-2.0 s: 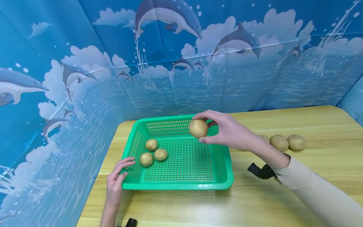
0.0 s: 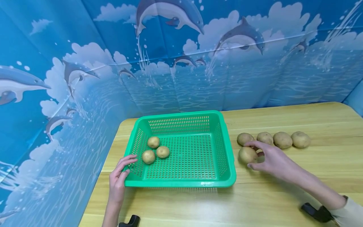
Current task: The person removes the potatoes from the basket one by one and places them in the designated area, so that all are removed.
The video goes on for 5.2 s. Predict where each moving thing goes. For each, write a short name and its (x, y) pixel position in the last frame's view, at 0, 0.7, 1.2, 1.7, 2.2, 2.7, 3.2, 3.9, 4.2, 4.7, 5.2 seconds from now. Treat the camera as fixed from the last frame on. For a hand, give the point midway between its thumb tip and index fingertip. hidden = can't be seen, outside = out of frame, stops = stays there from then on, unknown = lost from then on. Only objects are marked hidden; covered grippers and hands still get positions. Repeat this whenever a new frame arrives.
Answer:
right hand: (251, 156) (252, 158) (256, 155) (252, 151) (237, 143) (217, 141) (196, 142) (176, 142) (170, 143) (167, 150) (168, 153)

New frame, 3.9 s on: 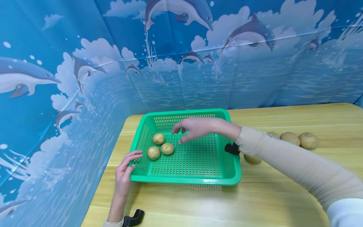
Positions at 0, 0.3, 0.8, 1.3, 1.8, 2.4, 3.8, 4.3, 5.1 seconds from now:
small yellow potato: (168, 149) (168, 149) (167, 148) (168, 149) (168, 148) (167, 141) (170, 120) (177, 117) (198, 121)
right hand: (181, 139) (176, 140) (172, 147) (173, 150) (174, 150) (173, 143) (174, 123) (180, 121) (201, 126)

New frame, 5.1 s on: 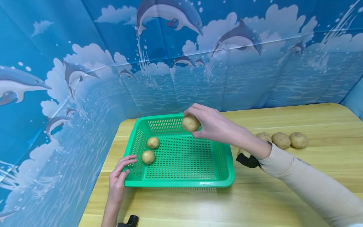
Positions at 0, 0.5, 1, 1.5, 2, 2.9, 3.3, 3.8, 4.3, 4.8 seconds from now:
small yellow potato: (191, 123) (206, 127) (220, 130) (237, 135) (252, 143) (268, 155) (269, 156) (269, 156) (267, 158) (267, 158)
right hand: (194, 128) (209, 131) (224, 134) (240, 138) (254, 145) (270, 155) (271, 156) (271, 157) (277, 150) (258, 142)

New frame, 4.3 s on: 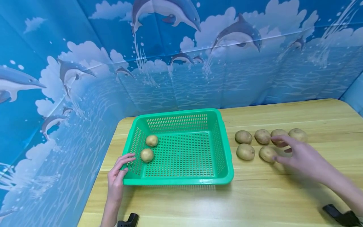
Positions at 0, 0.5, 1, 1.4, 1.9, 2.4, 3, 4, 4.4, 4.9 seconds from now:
right hand: (276, 147) (257, 140) (233, 137) (221, 136) (208, 136) (196, 132) (184, 130) (164, 128) (158, 132) (153, 135)

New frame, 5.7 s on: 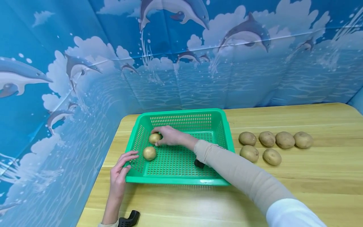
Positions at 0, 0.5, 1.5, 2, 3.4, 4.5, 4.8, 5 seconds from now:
oval yellow potato: (155, 138) (155, 137) (150, 128) (148, 123) (169, 118) (209, 123) (218, 127) (225, 128)
right hand: (158, 140) (159, 140) (154, 130) (151, 125) (174, 123) (213, 125) (223, 128) (230, 130)

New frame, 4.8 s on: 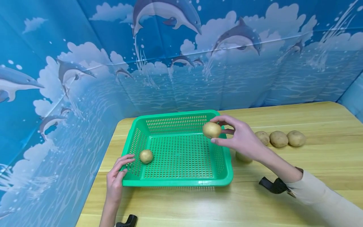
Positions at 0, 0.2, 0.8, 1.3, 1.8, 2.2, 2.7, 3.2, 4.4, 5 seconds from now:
oval yellow potato: (212, 130) (218, 131) (238, 137) (259, 141) (273, 146) (284, 150) (288, 156) (286, 155) stops
right hand: (216, 131) (224, 133) (243, 138) (265, 143) (278, 147) (290, 151) (294, 157) (291, 157) (288, 155) (291, 148)

